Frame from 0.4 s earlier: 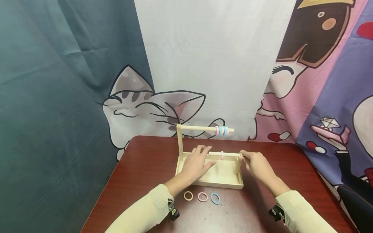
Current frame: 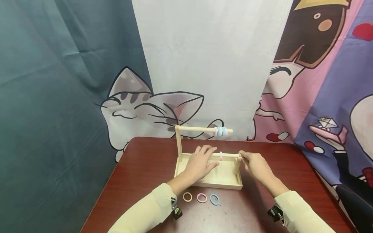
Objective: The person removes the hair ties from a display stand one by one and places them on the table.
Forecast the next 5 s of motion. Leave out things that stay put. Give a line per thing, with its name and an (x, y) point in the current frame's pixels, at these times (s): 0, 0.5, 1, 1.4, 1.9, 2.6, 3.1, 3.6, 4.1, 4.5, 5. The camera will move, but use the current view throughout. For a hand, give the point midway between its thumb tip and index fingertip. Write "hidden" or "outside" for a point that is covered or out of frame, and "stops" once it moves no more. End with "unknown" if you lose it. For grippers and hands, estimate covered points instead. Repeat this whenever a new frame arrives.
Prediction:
pink hair tie: (221, 156) (221, 156) (219, 156) (216, 154) (211, 154) (206, 155) (203, 159) (203, 165) (210, 173) (217, 182) (224, 194)
left hand: (218, 155) (222, 156) (222, 156) (218, 155) (213, 155) (208, 155) (205, 159) (205, 165) (213, 173) (220, 182) (228, 196)

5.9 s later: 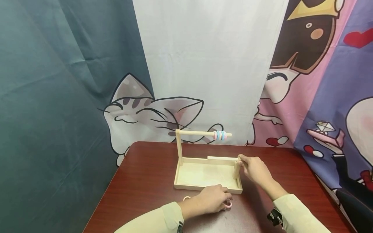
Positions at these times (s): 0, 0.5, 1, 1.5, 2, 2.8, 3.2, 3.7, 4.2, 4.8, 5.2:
left hand: (230, 206) (229, 206) (230, 206) (224, 184) (209, 163) (182, 140) (175, 133) (180, 129) stops
right hand: (240, 164) (239, 163) (239, 163) (239, 163) (239, 163) (239, 163) (239, 162) (239, 163) (239, 163) (235, 146) (229, 137)

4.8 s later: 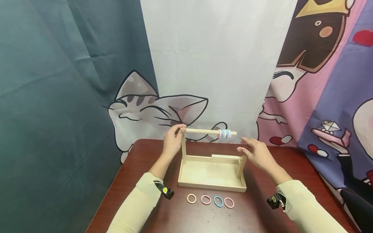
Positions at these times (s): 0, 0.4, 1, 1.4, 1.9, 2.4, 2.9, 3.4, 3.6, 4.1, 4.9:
pink hair tie: (231, 134) (231, 134) (231, 134) (230, 134) (231, 133) (231, 133) (232, 133) (237, 134) (239, 135) (243, 139) (247, 149)
right hand: (240, 145) (233, 136) (229, 134) (229, 134) (230, 133) (229, 133) (231, 134) (236, 134) (238, 135) (241, 138) (246, 149)

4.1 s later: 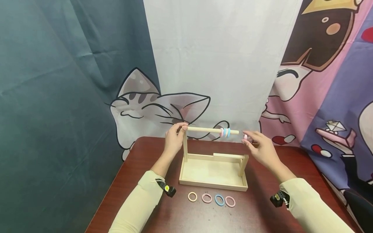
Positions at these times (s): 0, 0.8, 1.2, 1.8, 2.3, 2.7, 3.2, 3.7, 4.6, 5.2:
pink hair tie: (245, 138) (249, 148) (250, 155) (245, 171) (243, 184) (242, 195) (241, 200) stops
right hand: (243, 138) (249, 148) (249, 155) (244, 173) (241, 186) (240, 198) (239, 204) (239, 205) (241, 182) (241, 157)

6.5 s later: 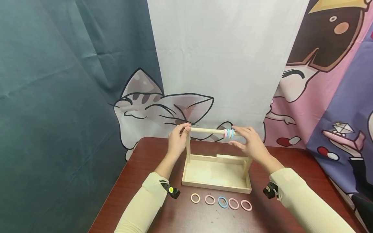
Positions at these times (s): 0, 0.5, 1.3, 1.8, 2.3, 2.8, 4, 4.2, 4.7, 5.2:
blue hair tie: (233, 134) (234, 134) (244, 134) (248, 137) (249, 145) (245, 153) (226, 177) (223, 183) (217, 192) (209, 200)
right hand: (232, 136) (233, 134) (243, 135) (249, 138) (249, 146) (244, 154) (225, 180) (222, 186) (215, 195) (207, 202)

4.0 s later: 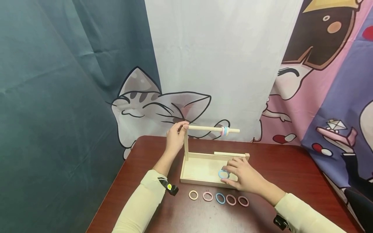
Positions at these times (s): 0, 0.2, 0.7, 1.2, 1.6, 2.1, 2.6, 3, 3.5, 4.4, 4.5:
blue hair tie: (224, 174) (221, 179) (214, 189) (207, 197) (202, 202) (195, 208) (191, 211) stops
right hand: (222, 177) (220, 183) (212, 192) (205, 199) (200, 205) (193, 211) (190, 214) (189, 215) (189, 213) (207, 182) (209, 178)

